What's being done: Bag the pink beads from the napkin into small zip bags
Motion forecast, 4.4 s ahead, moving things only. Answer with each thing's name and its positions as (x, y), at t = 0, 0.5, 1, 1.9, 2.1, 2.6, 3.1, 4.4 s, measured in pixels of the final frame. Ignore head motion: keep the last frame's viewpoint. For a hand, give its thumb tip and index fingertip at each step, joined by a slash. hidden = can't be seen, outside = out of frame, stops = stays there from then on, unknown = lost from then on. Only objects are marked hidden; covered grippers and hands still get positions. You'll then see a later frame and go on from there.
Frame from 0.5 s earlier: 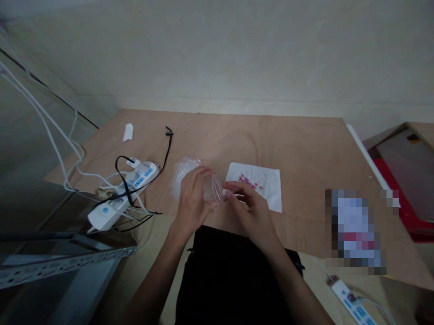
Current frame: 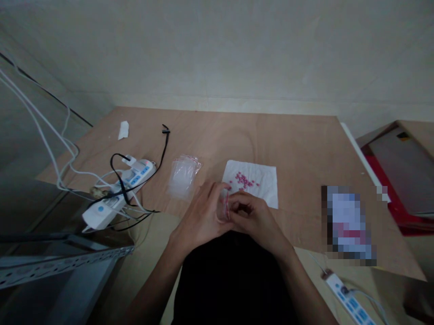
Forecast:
small clear zip bag: (223, 207) (220, 216) (214, 214) (240, 188) (242, 185) (251, 190) (256, 186) (257, 197)
pinch of pink beads: hidden hidden (251, 184) hidden hidden (258, 197) (261, 193) hidden
left hand: (231, 217)/(231, 191) (235, 220)/(227, 208) (230, 217)/(221, 204) (258, 189)/(244, 180) (262, 198)/(243, 179) (243, 182)/(241, 185) (251, 180)/(247, 181) (259, 191)/(257, 191)
right hand: (227, 211)/(224, 210) (253, 196)/(246, 193) (254, 183)/(246, 185) (240, 186)/(231, 184) (247, 191)/(246, 192) (264, 183)/(267, 175) (265, 181)/(275, 164) (263, 189)/(262, 191)

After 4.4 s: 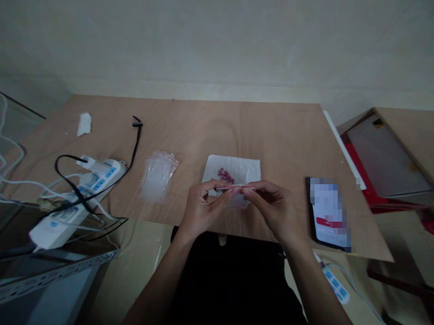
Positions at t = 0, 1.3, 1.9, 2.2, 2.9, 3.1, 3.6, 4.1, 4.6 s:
small clear zip bag: (237, 197) (276, 178) (273, 174) stops
small clear zip bag: hidden (156, 171) (166, 160) (171, 159) (234, 229) (226, 238) (182, 231) (191, 212) (208, 203)
left hand: (238, 191)/(236, 191) (174, 173)/(145, 159) (179, 162)/(161, 154) (183, 160)/(168, 151) (243, 235)/(243, 226) (233, 242)/(231, 230) (195, 225)/(182, 218) (205, 210)/(191, 203) (221, 203)/(206, 196)
right hand: (241, 190)/(241, 191) (286, 163)/(286, 159) (285, 247)/(278, 230) (296, 252)/(283, 237) (243, 238)/(234, 236) (229, 240)/(222, 238) (214, 186)/(207, 186) (210, 180)/(205, 180) (217, 183)/(212, 180)

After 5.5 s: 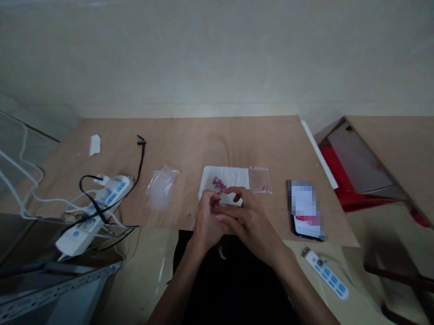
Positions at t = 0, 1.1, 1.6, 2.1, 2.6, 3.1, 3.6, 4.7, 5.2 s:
small clear zip bag: (217, 207) (228, 206) (227, 207) (227, 210) (231, 207) (258, 175) (255, 175) stops
small clear zip bag: hidden hidden hidden hidden hidden (171, 170) (169, 171) (198, 202) (188, 205)
right hand: (218, 216)/(211, 213) (234, 198)/(234, 201) (229, 201)/(229, 203) (228, 204)/(227, 207) (240, 194)/(235, 197) (269, 167)/(277, 158) (252, 174)/(251, 168) (227, 187)/(222, 184) (224, 187)/(220, 184)

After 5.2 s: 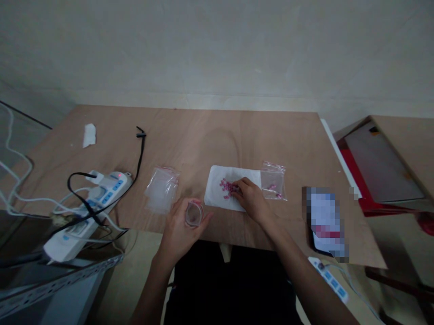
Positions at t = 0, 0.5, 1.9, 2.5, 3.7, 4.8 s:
small clear zip bag: (194, 214) (194, 214) (201, 213) (205, 213) (230, 212) (231, 224)
pinch of pink beads: (232, 189) (234, 188) (240, 185) (239, 188) hidden (233, 229)
left hand: (208, 213)/(199, 205) (208, 214)/(200, 206) (215, 213)/(207, 206) (218, 213)/(211, 205) (219, 214)/(218, 217) (234, 224)/(230, 224)
right hand: (234, 191)/(229, 188) (239, 188)/(234, 190) (242, 186)/(237, 186) (240, 191)/(235, 188) (241, 211)/(244, 198) (232, 224)/(229, 225)

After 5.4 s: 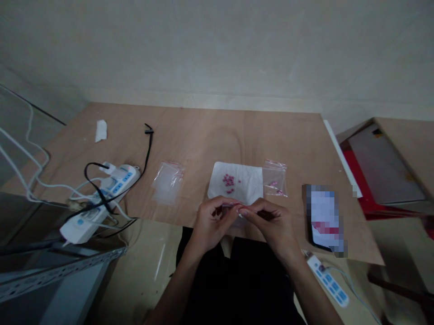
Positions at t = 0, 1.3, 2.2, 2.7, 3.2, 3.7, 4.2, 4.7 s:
small clear zip bag: (237, 215) (271, 178) stops
small clear zip bag: hidden (194, 186) (206, 206) (208, 205) (208, 206) (208, 206) (198, 199) (208, 202)
left hand: (240, 208)/(241, 208) (211, 188)/(194, 171) (220, 209)/(207, 189) (220, 207)/(211, 191) (219, 208)/(211, 191) (218, 209)/(211, 193) (209, 201)/(201, 188) (219, 205)/(210, 189)
right hand: (240, 211)/(244, 214) (233, 181)/(231, 173) (238, 180)/(230, 177) (233, 179)/(229, 179) (231, 178)/(227, 178) (230, 177)/(226, 180) (238, 180)/(235, 181) (230, 185)/(227, 185)

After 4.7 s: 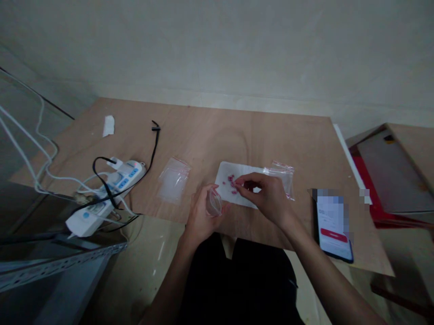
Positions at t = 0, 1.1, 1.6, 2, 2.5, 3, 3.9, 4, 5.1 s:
small clear zip bag: (214, 202) (239, 209) (242, 208) (241, 212) (241, 215) (239, 218) (241, 221) (241, 220) (244, 217)
pinch of pink beads: (234, 184) hidden hidden (247, 220) (245, 221) hidden hidden hidden hidden
left hand: (224, 205)/(216, 188) (228, 201)/(227, 204) (228, 204)/(228, 207) (232, 208)/(231, 213) (238, 209)/(235, 213) (231, 212)/(228, 216) (240, 220)/(240, 220) (241, 218)/(241, 219) (241, 213)/(240, 215)
right hand: (237, 185)/(233, 186) (248, 211)/(250, 215) (258, 205)/(258, 201) (254, 208)/(257, 193) (247, 213)/(249, 198) (250, 214)/(249, 213) (250, 218)/(248, 218) (250, 217)/(248, 217) (251, 215)/(246, 214)

